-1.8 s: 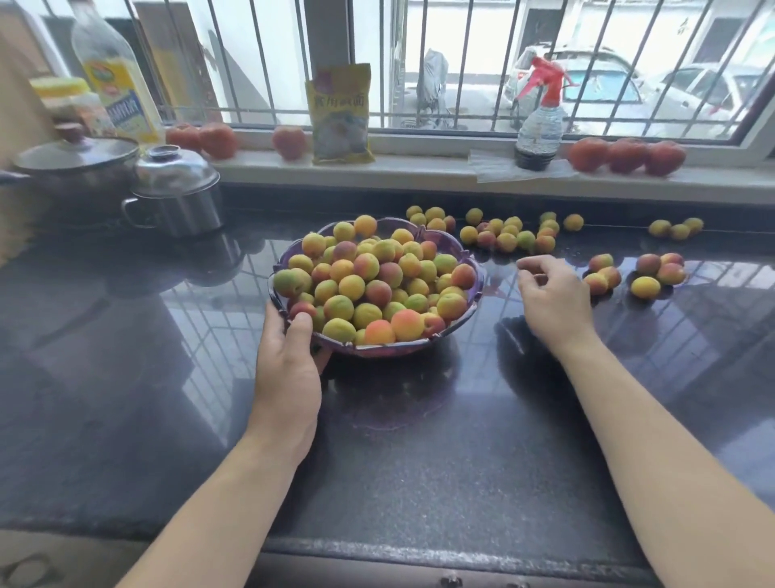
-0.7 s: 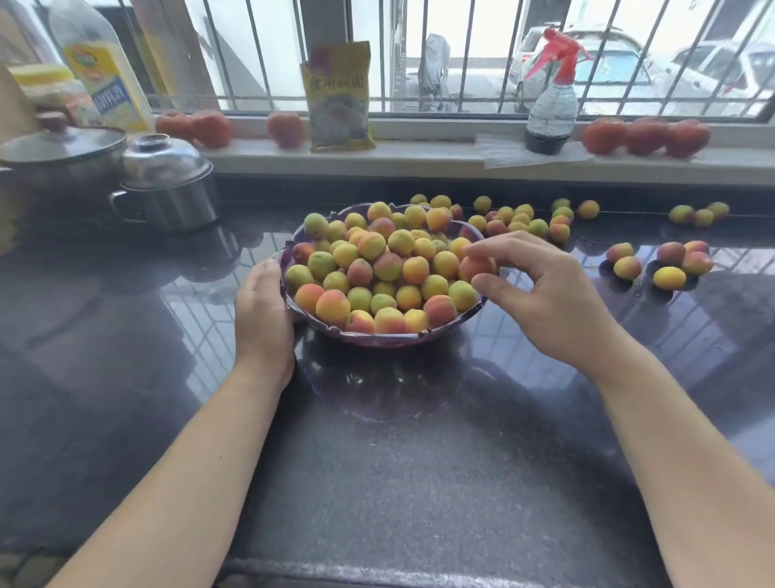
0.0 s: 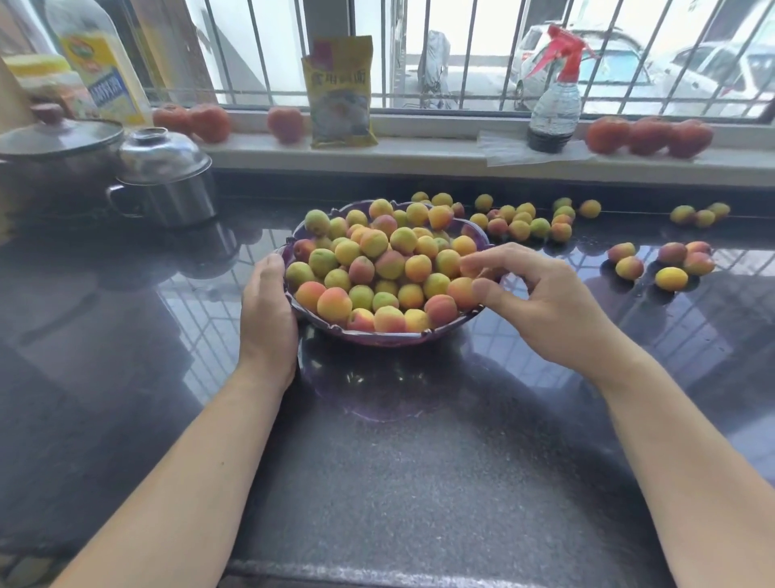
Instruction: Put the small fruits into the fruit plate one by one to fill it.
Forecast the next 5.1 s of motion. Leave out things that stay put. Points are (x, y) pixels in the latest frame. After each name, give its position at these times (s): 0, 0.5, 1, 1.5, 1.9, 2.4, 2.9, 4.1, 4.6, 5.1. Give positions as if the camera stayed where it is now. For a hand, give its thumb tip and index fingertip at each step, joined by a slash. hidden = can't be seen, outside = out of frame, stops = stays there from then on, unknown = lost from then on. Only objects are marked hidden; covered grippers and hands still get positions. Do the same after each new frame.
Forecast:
purple fruit plate: (386, 276) (388, 276) (387, 276) (388, 277) (387, 277) (389, 276) (389, 276) (388, 276) (387, 276) (303, 271)
orange-yellow apricot: (463, 293) (464, 294) (464, 294) (464, 294) (464, 294) (464, 294) (464, 294) (464, 294) (464, 294) (359, 293)
red blushed apricot: (628, 268) (617, 271) (608, 274) (551, 234) (480, 265) (480, 270) (480, 270) (480, 270) (480, 270) (386, 271)
yellow apricot: (518, 230) (518, 230) (518, 230) (518, 230) hidden hidden hidden (474, 241) (480, 245) (395, 248)
left hand: (276, 254)/(306, 253) (278, 259)/(301, 250) (277, 258)/(303, 250) (277, 260)/(299, 251) (278, 257)/(301, 248) (280, 260)/(302, 249) (283, 258)/(299, 245) (287, 259)/(301, 244) (289, 268)/(313, 245) (187, 258)/(232, 241)
right hand: (471, 278)/(460, 265) (595, 283)/(606, 262) (609, 281)/(613, 258) (542, 238)/(544, 217) (483, 266)/(477, 253) (532, 245)/(519, 233) (504, 235)/(514, 214) (459, 244)/(467, 237) (487, 202)/(480, 233) (423, 241)/(409, 245)

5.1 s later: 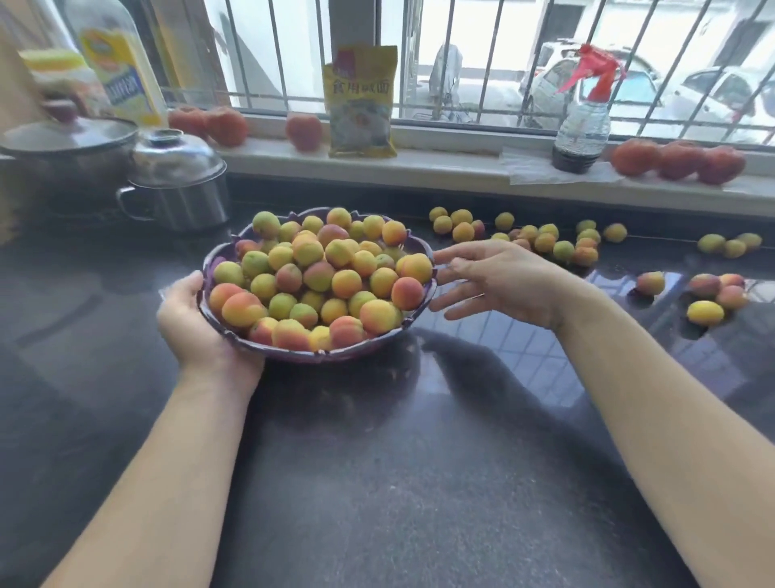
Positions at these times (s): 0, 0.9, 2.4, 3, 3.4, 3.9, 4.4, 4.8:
yellow apricot: (417, 268) (387, 255) stops
orange-red apricot: (463, 232) (465, 245) (406, 241) stops
dark red apricot: (519, 248) (519, 248) (519, 248) (514, 247) (439, 202) (389, 251) (375, 238) (375, 238)
right hand: (448, 262)/(431, 266) (456, 248)/(471, 238) (472, 185)/(465, 191) (509, 245)/(520, 238) (436, 204)/(428, 197) (380, 249)/(388, 243) (494, 243)/(491, 230) (431, 239)/(432, 212)

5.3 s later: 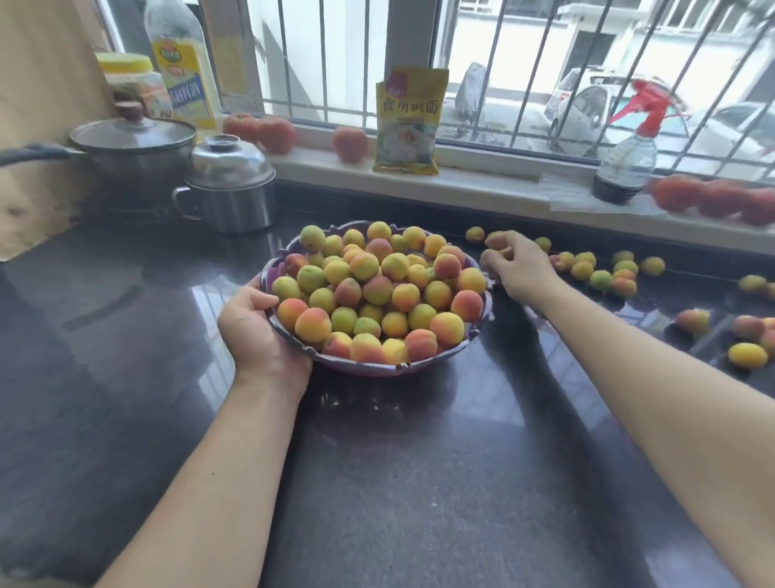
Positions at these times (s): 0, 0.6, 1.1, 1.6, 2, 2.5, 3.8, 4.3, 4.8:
purple fruit plate: (377, 301) (368, 310) (376, 309) (382, 316) (378, 310) (374, 310) (380, 314) (376, 311) (374, 309)
yellow-green apricot: (495, 240) (463, 278) (424, 323) stops
red and yellow apricot: (475, 235) (475, 235) (475, 235) (479, 221) (484, 206) (435, 296) (443, 299) stops
large yellow apricot: (498, 241) (498, 241) (498, 241) (498, 241) (498, 241) (498, 241) hidden (496, 221) (441, 270)
left hand: (275, 293)/(294, 264) (304, 353)/(293, 295) (253, 283)/(280, 261) (262, 291)/(288, 268) stops
right hand: (487, 249)/(487, 244) (410, 317)/(419, 314) (521, 271)/(513, 260) (468, 263)/(463, 239) (476, 209)/(472, 193) (435, 294)/(417, 291) (491, 251)/(486, 230) (499, 209)/(485, 206) (427, 269)/(435, 263)

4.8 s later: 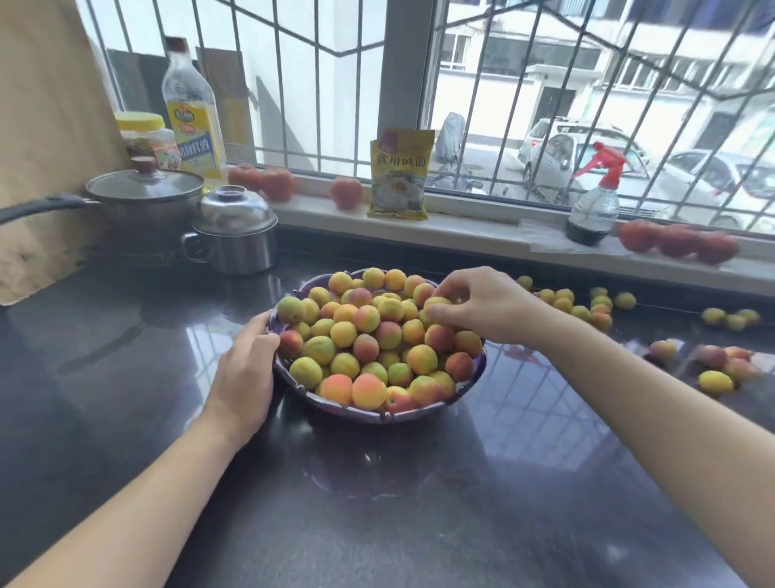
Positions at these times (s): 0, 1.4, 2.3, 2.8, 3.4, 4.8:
purple fruit plate: (377, 347) (379, 349) (377, 351) (379, 354) (381, 352) (398, 353)
large yellow apricot: (437, 309) (454, 307) stops
red and green apricot: hidden (508, 284) (412, 373) stops
golden apricot: hidden hidden hidden hidden (506, 287) (467, 368)
left hand: (272, 335)/(301, 311) (275, 340)/(300, 319) (274, 333)/(297, 316) (270, 332)/(299, 315) (266, 340)/(291, 314) (304, 354)/(292, 313)
right hand: (424, 309)/(430, 303) (496, 284)/(502, 277) (485, 310)/(475, 309) (515, 307)/(514, 298) (495, 289)/(498, 277) (531, 315)/(523, 295)

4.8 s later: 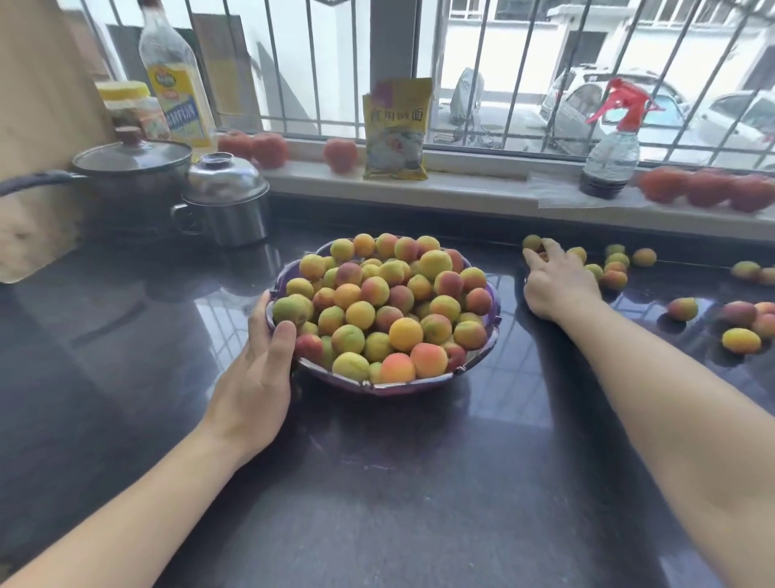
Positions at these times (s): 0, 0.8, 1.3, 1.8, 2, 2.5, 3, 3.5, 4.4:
purple fruit plate: (383, 316) (381, 319) (386, 321) (419, 319) (419, 319) (419, 319) (426, 322) (420, 318) (455, 327)
pink and yellow apricot: hidden (468, 247) (379, 348) (450, 352) stops
green apricot: (592, 274) (592, 274) (592, 274) (592, 274) (591, 273) (589, 270) (398, 332) (476, 350) (476, 350)
left hand: (279, 320)/(275, 279) (280, 313)/(283, 284) (294, 336)/(290, 310) (343, 366)/(331, 341) (335, 352)/(327, 331) (322, 349)/(305, 287) (355, 385)/(316, 304) (306, 286)/(339, 283) (385, 344)/(358, 325)
right hand: (537, 276)/(529, 255) (464, 257)/(461, 229) (378, 350)/(369, 335) (595, 319)/(597, 292) (579, 286)/(588, 265) (581, 262)/(574, 249) (389, 338)/(387, 306) (575, 347)/(562, 327) (734, 351)/(744, 342)

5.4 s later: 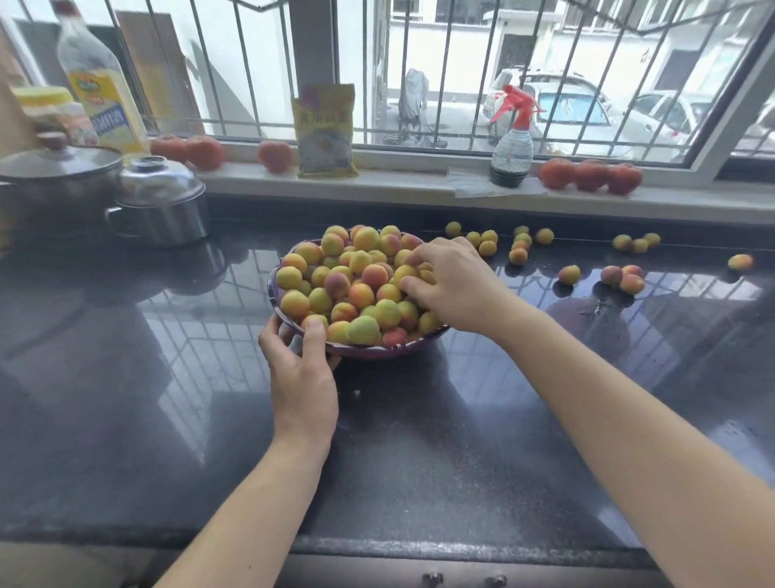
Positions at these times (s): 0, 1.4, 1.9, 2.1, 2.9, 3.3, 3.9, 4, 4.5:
pink and green apricot: (569, 275) (520, 258) (351, 302) (352, 302) (359, 302) (359, 302) (359, 302) (359, 302) hidden
round yellow apricot: (487, 249) (487, 249) (487, 249) (487, 249) hidden hidden (474, 221) (446, 223) (347, 290)
left hand: (309, 312)/(288, 300) (308, 314)/(289, 302) (306, 313)/(287, 300) (294, 318)/(289, 302) (298, 320)/(288, 304) (298, 320)/(288, 306) (316, 322)/(297, 315) (329, 322)/(299, 319) (306, 325)/(297, 321)
right hand: (403, 275)/(404, 260) (515, 265)/(519, 249) (331, 297)/(348, 297) (340, 281)/(350, 286) (468, 255)/(475, 252) (479, 252)/(477, 246) (464, 216)/(453, 209) (444, 212)/(428, 207) (335, 295)/(328, 277)

